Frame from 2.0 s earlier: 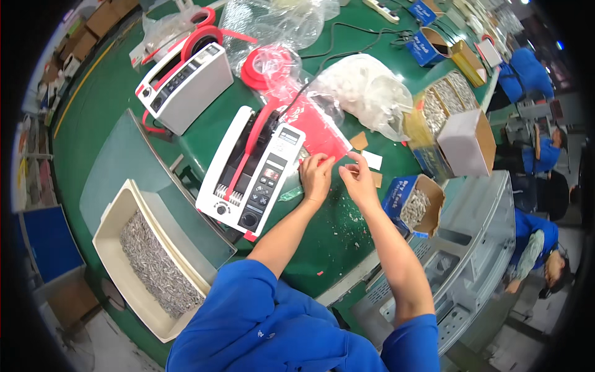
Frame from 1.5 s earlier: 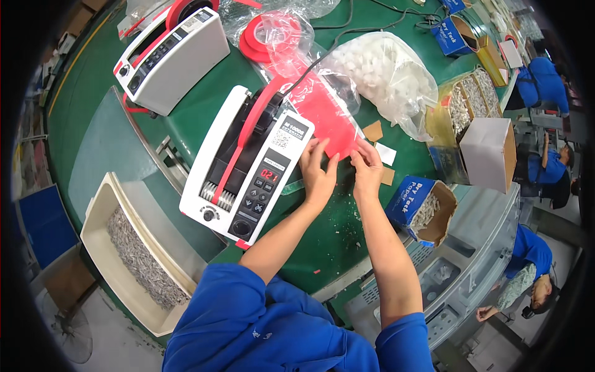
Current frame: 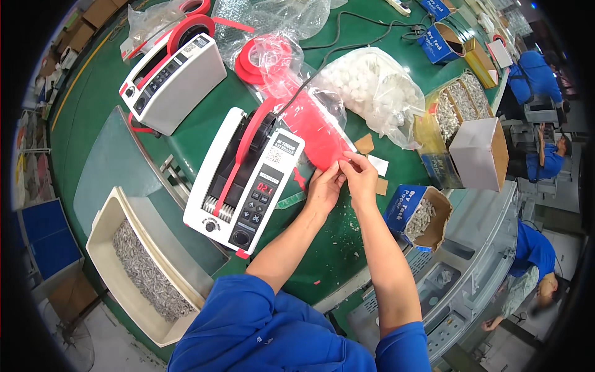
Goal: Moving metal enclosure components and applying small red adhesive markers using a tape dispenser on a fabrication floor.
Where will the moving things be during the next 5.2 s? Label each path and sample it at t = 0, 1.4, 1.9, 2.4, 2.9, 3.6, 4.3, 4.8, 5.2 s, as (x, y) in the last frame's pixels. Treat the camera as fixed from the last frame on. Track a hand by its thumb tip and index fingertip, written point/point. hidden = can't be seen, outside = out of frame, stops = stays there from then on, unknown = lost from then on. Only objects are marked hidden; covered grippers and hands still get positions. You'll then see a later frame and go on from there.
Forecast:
small red adhesive marker: hidden hidden hidden hidden hidden (334, 169) (334, 175) (333, 183) (359, 252)
left hand: (333, 162)/(337, 156) (315, 172)/(319, 172) (321, 175)/(325, 173) (324, 176)/(327, 174) (325, 178)/(327, 175) (324, 177)/(324, 174) (331, 159)/(332, 162) (328, 160)/(329, 164) (368, 224)/(369, 219)
right hand: (341, 163)/(344, 154) (330, 179)/(332, 171) (326, 175)/(328, 172) (331, 175)/(333, 171) (330, 173)/(331, 172) (342, 171)/(342, 170) (336, 178)/(337, 175) (337, 186)/(339, 181) (367, 257)/(370, 252)

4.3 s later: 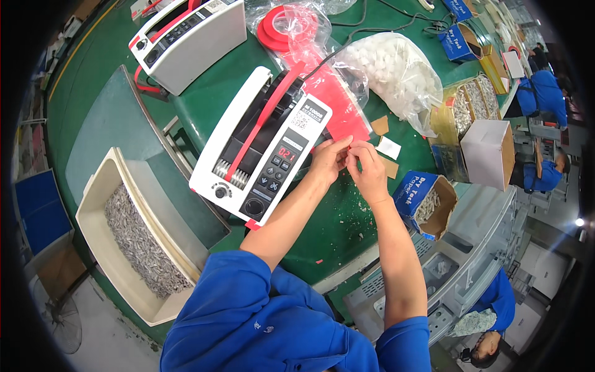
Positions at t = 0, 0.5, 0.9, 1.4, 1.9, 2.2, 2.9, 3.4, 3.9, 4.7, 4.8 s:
small red adhesive marker: (350, 152) (348, 160) (376, 231) (378, 322) outside outside (403, 370) (409, 367) (412, 368) (404, 358) (404, 358)
small red adhesive marker: hidden hidden hidden hidden hidden outside (413, 370) (426, 360) (431, 332) (427, 317) (428, 318)
left hand: (348, 136)/(347, 139) (344, 136)/(344, 141) (380, 205)/(381, 201) (404, 296)/(406, 288) outside outside (414, 370)/(412, 369) (426, 361)/(425, 358) (432, 332)/(429, 331) (429, 316)/(426, 315) (429, 318)/(426, 317)
right hand: (352, 155)/(355, 152) (353, 164)/(355, 159) (382, 238)/(387, 233) (367, 336)/(375, 335) outside outside outside (407, 369)/(410, 368) (410, 370)/(410, 371) (402, 359)/(402, 360) (401, 360)/(402, 361)

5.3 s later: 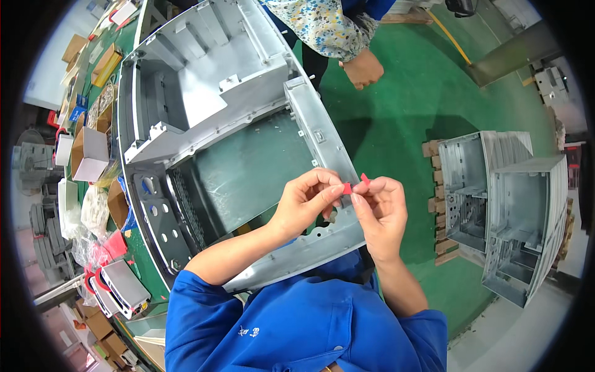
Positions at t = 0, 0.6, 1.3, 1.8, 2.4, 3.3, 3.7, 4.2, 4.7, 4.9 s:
small red adhesive marker: (365, 179) (361, 192) (371, 197) stops
small red adhesive marker: (347, 189) (351, 206) (298, 135) (300, 132) stops
left hand: (338, 189)/(339, 191) (339, 199)/(342, 198) (294, 134)/(295, 136) (298, 133)/(298, 134) stops
right hand: (356, 198)/(371, 184) (356, 205)/(369, 195) (368, 203)/(376, 196) (366, 205)/(373, 204) stops

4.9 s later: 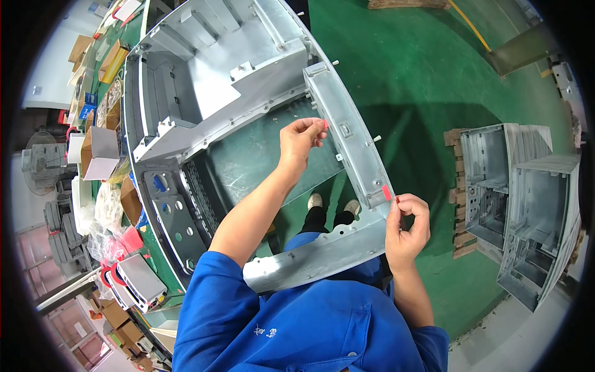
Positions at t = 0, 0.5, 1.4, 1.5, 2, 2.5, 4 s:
small red adhesive marker: (397, 198) (396, 199) (396, 197) (395, 197) (398, 198) (393, 214) (367, 220)
left hand: (321, 123)/(324, 124) (322, 123)/(323, 123) (320, 117)/(321, 120) (316, 116)/(320, 121) (313, 129)/(307, 124) (382, 213)/(382, 208) (359, 222)/(359, 223)
right hand: (395, 205)/(401, 205) (395, 205)/(402, 205) (394, 203)/(401, 204) (392, 203)/(400, 204) (395, 203)/(404, 205) (401, 219)/(399, 215) (374, 226)/(377, 222)

